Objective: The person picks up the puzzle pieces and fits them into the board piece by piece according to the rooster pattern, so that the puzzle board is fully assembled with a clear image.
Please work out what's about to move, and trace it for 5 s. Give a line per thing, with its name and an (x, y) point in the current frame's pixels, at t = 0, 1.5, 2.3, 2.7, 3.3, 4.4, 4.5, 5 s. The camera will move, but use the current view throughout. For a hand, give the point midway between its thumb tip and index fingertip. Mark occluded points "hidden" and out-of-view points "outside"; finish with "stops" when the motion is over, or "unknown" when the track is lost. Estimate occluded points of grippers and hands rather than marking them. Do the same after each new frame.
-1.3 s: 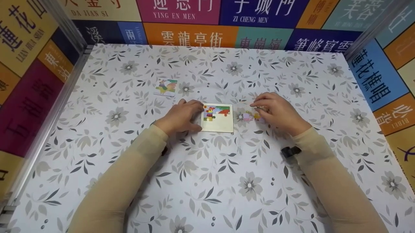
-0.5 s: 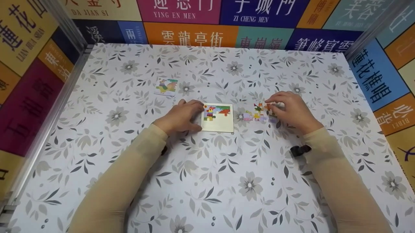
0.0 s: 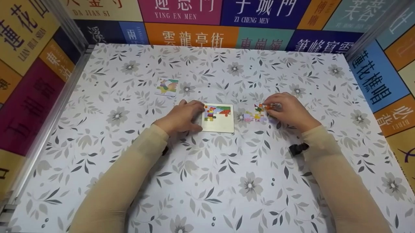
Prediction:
dark green multicolored puzzle piece: (259, 108) (251, 110) (228, 113) (222, 116) (217, 117) stops
right hand: (269, 106) (258, 108) (237, 112) (228, 115) (225, 116) (222, 117) (223, 117) (227, 116)

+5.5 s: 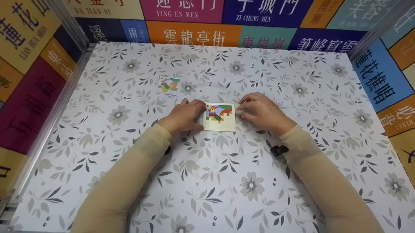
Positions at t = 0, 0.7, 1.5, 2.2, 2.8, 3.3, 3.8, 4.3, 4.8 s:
orange and green puzzle piece: hidden hidden (272, 109) (271, 109) (270, 108) (258, 108) (246, 113) (238, 115) (228, 115)
right hand: (244, 110) (263, 106) (278, 107) (278, 108) (277, 107) (266, 108) (255, 113) (246, 114) (238, 117)

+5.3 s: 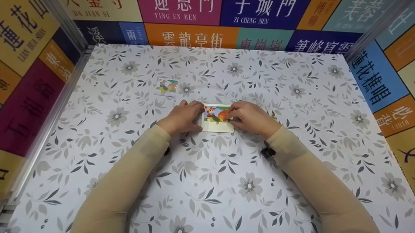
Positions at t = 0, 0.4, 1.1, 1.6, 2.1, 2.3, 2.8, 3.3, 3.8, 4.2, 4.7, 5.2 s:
pink and lilac corner puzzle piece: (247, 118) (247, 118) (247, 118) (247, 118) (247, 118) (247, 118) (247, 118) (247, 118) (242, 119) (232, 121) (217, 125) (209, 125)
right hand: (232, 118) (232, 118) (236, 117) (246, 115) (251, 115) (253, 115) (253, 115) (253, 117) (249, 118) (238, 122) (224, 125) (216, 125)

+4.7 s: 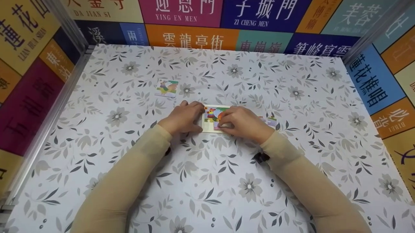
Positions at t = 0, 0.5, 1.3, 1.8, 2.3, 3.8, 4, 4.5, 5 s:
pink and lilac corner puzzle piece: (217, 126) (210, 126) stops
right hand: (224, 125) (216, 125) (214, 125) (214, 126) (214, 126) (216, 125) (221, 125) (238, 119) (249, 117)

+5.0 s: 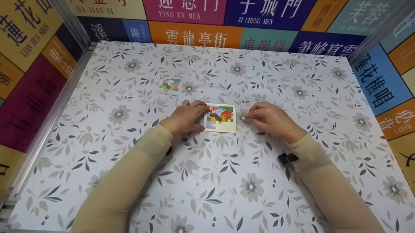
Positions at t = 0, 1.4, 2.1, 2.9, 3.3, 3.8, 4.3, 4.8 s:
yellow and lilac puzzle piece: hidden (261, 119) (255, 119) (239, 120) (234, 121) (226, 123) (220, 124) (218, 124)
right hand: (252, 117) (266, 119) (262, 120) (246, 120) (241, 121) (234, 123) (227, 125) (224, 125)

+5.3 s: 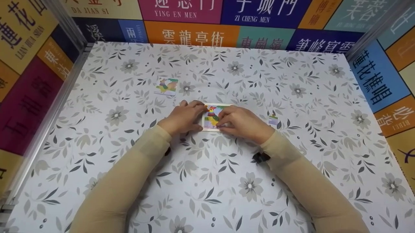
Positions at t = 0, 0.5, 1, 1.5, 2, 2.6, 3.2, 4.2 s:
right hand: (223, 125) (231, 124) (246, 118) (259, 114) (269, 114) (275, 116) (278, 118) (271, 119)

